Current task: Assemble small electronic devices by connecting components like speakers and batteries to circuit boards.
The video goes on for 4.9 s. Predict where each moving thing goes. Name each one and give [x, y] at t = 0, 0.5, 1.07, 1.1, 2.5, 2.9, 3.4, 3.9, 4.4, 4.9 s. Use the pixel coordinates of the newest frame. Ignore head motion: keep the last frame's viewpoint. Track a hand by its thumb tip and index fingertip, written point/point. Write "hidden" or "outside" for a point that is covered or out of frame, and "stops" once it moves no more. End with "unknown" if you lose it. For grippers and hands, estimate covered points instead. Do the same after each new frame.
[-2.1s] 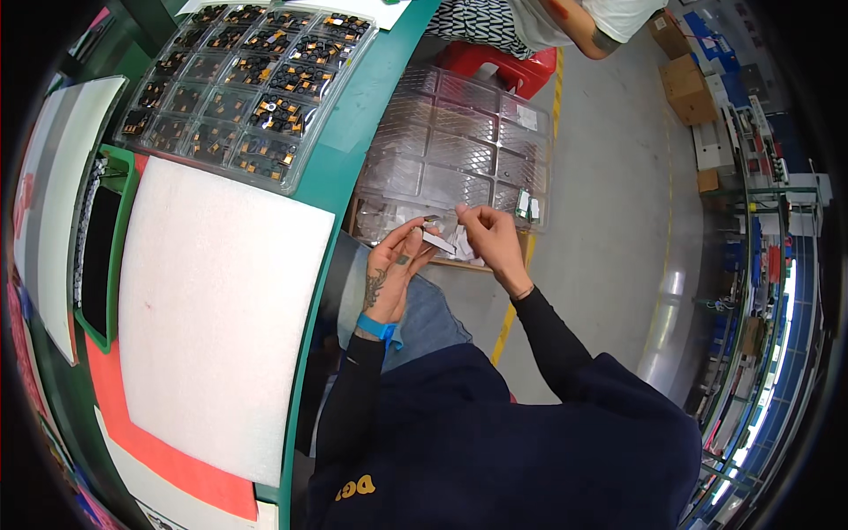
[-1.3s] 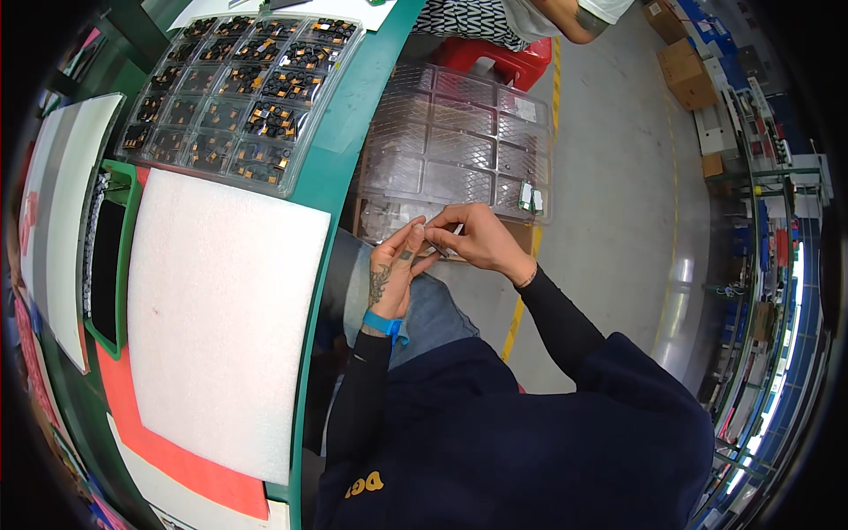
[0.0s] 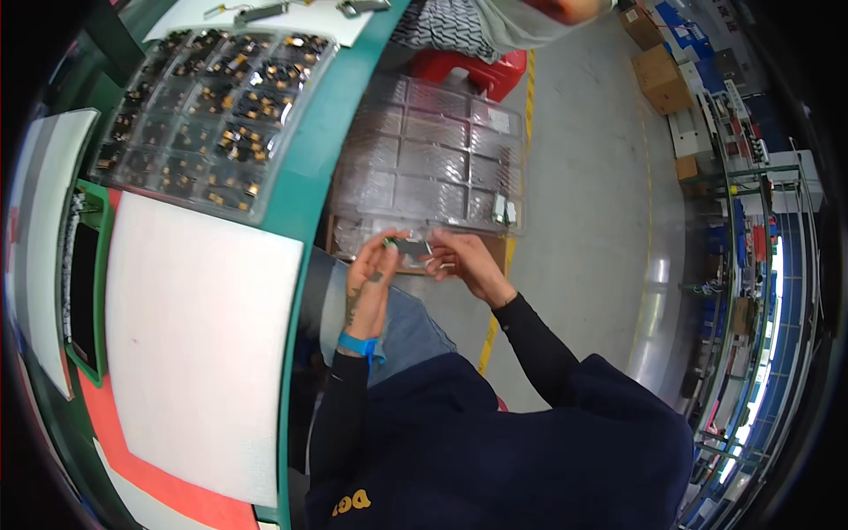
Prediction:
green circuit board with grey foam pad: [409, 246] [449, 91] outside outside hidden hidden hidden hidden hidden hidden
green circuit board with grey foam pad: [511, 212] [511, 212] [511, 212] [511, 212] [501, 219] [414, 250] [409, 255] [416, 255] [404, 251] [411, 244]
white backing paper: hidden hidden hidden hidden [503, 222] [421, 252] [425, 248] [429, 244] [432, 241] hidden
left hand: [393, 253]/[397, 233] [392, 246]/[401, 227] [404, 248]/[416, 236] [406, 247]/[418, 236] [399, 253]/[409, 242] [412, 255]/[410, 231] [413, 259]/[416, 240] [416, 260]/[419, 239] [392, 255]/[396, 232] [393, 249]/[400, 224]
right hand: [441, 242]/[432, 247] [487, 78]/[478, 88] outside outside [515, 221]/[511, 223] [436, 248]/[430, 253] [427, 260]/[424, 256] [432, 261]/[428, 258] [452, 240]/[442, 238] [438, 237]/[429, 243]

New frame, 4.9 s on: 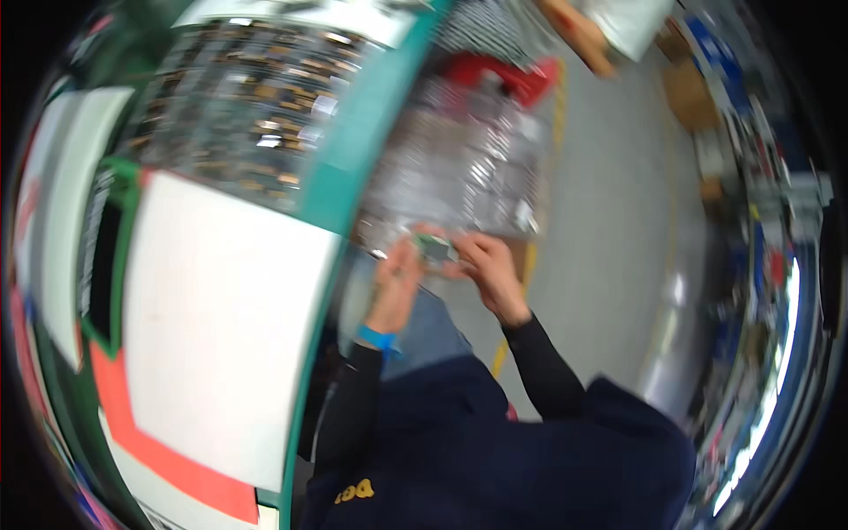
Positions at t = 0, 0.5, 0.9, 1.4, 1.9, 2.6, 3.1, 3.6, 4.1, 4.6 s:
green circuit board with grey foam pad: [436, 248] outside outside outside outside outside outside hidden hidden hidden
green circuit board with battery and speaker: [525, 216] [525, 216] [525, 216] [521, 219] [518, 221] [484, 228] [438, 250] [447, 244] [431, 247] [426, 242]
white backing paper: hidden hidden hidden hidden [519, 219] [485, 230] [472, 234] [454, 240] [434, 247] [430, 243]
left hand: [417, 252]/[425, 227] [412, 243]/[434, 231] [411, 245]/[432, 235] [404, 260]/[416, 246] [411, 251]/[427, 243] [427, 261]/[437, 251] [411, 251]/[420, 236] [411, 241]/[412, 224] stops
right hand: [461, 243]/[452, 247] [515, 3]/[498, 5] outside [458, 161]/[478, 180] [525, 223]/[531, 227] [500, 239]/[494, 237] [458, 257]/[446, 253] [463, 252]/[455, 246] [456, 252]/[449, 240] [454, 249]/[451, 231]

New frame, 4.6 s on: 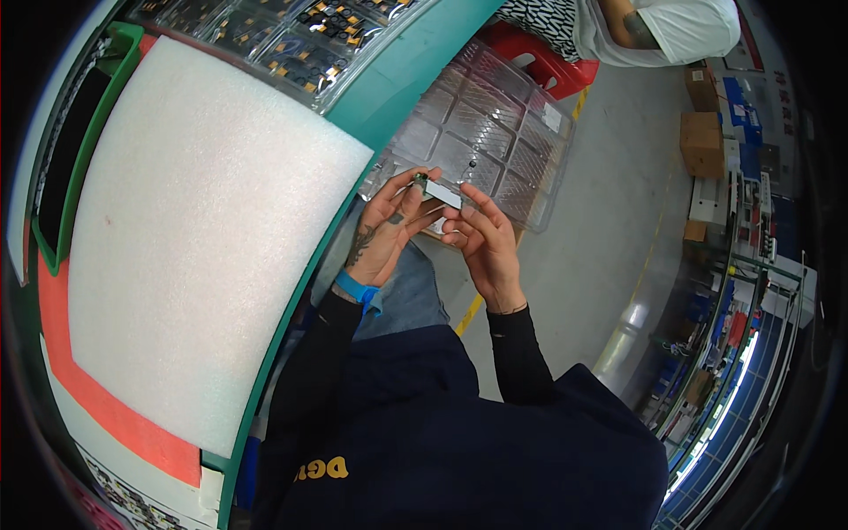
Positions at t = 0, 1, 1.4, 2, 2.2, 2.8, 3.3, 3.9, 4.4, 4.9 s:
green circuit board with battery and speaker: [440, 192] [431, 199] [438, 200] [437, 196] [438, 195] [467, 215] outside [151, 376] [69, 376] [126, 356]
white backing paper: [443, 195] [432, 200] [439, 202] hidden hidden hidden hidden [167, 339] [158, 325] [149, 310]
left hand: [419, 192]/[428, 171] [402, 184]/[429, 179] [412, 191]/[427, 175] [429, 206]/[434, 178] [430, 206]/[435, 176] [468, 241]/[464, 189] [224, 460]/[156, 449] [164, 352]/[126, 321] [138, 350]/[128, 322] [127, 312]/[111, 293]
right hand: [465, 207]/[464, 188] [449, 223]/[453, 213] [450, 221]/[460, 207] [447, 214]/[446, 199] [449, 211]/[448, 200] [471, 235]/[469, 209] [276, 432]/[224, 465] [185, 314]/[170, 323] [112, 293]/[82, 296] [161, 286]/[141, 294]

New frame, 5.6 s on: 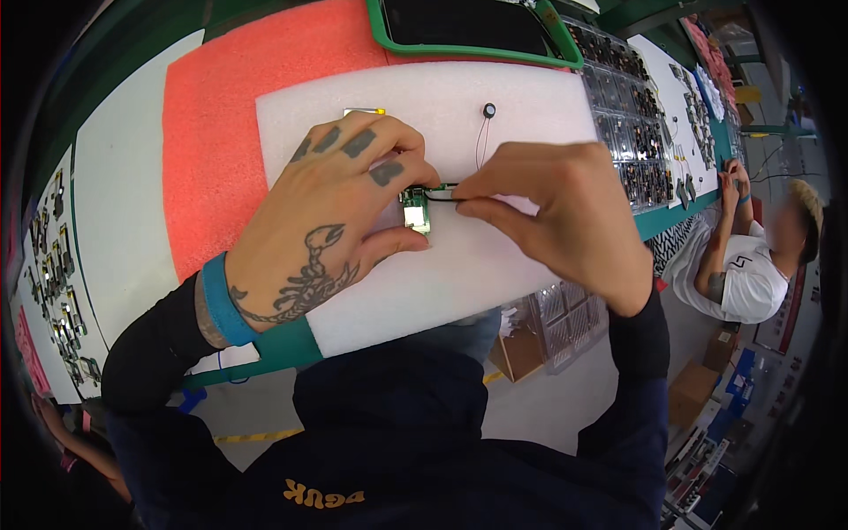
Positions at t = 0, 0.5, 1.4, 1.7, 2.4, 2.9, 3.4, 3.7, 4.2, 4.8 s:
green circuit board with battery and speaker: [437, 201] [448, 202] [449, 210] [449, 211] [445, 210] [447, 209] [450, 214] stops
grey foam pad: [447, 199] [452, 182] [458, 218] [454, 213] [451, 212] [451, 211] [456, 218] [454, 222] stops
right hand: [488, 203]/[483, 197] [494, 182]/[488, 173] [466, 234]/[456, 218] [464, 230]/[453, 213] [458, 231]/[448, 215] [459, 231]/[445, 218] [473, 236]/[467, 218] [485, 240]/[485, 223] [482, 246]/[496, 211] [479, 241]/[476, 215]

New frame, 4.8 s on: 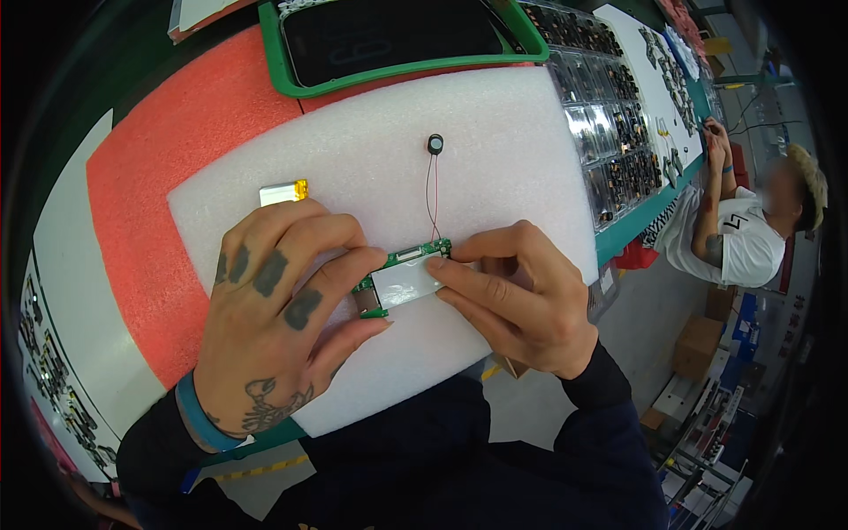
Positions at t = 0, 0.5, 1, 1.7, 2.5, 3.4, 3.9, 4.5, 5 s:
green circuit board with battery and speaker: [403, 280] [407, 278] [405, 277] [410, 264] [360, 245] [608, 378] [622, 357] [587, 383] [580, 388]
white backing paper: [408, 282] [413, 279] [412, 278] [393, 263] [365, 242] [608, 382] [626, 361] [593, 385] [586, 391]
left hand: [382, 326]/[376, 266] [380, 320]/[381, 258] [381, 317]/[380, 257] [372, 319]/[376, 254] [286, 278]/[284, 225] [603, 379]/[594, 341] [619, 391]/[622, 330] [578, 423]/[594, 344] [571, 433]/[586, 345]
right hand: [447, 291]/[437, 268] [446, 309]/[446, 272] [401, 383]/[417, 272] [399, 403]/[401, 268] [437, 283]/[435, 264] [606, 403]/[620, 397] [606, 397]/[621, 382] [591, 399]/[602, 396] [586, 400]/[598, 395]

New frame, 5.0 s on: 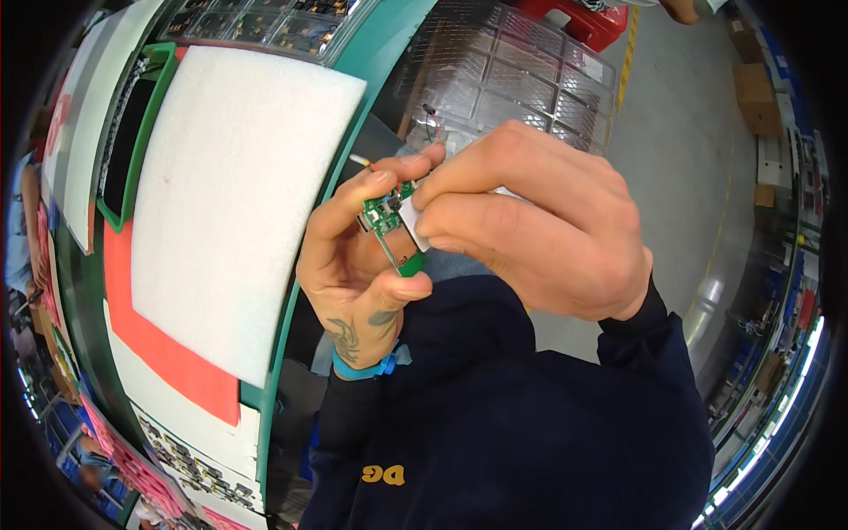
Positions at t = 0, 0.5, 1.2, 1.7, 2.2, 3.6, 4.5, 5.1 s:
green circuit board with grey foam pad: outside outside outside outside outside hidden [178, 266] [165, 323]
green circuit board with battery and speaker: [401, 224] [420, 213] [438, 163] [480, 162] outside hidden hidden hidden
grey foam pad: hidden hidden [446, 168] [488, 164] outside hidden hidden hidden
white backing paper: [415, 221] [429, 210] hidden hidden hidden hidden hidden hidden
left hand: [446, 294]/[370, 168] [448, 287]/[393, 165] [379, 204]/[393, 118] [461, 234]/[432, 142] [304, 233]/[282, 178] [270, 252]/[283, 221] [200, 244]/[194, 251] [169, 318]/[172, 293]
right hand: [434, 233]/[439, 217] [464, 220]/[462, 217] [547, 172]/[535, 169] [520, 135]/[488, 126] unknown

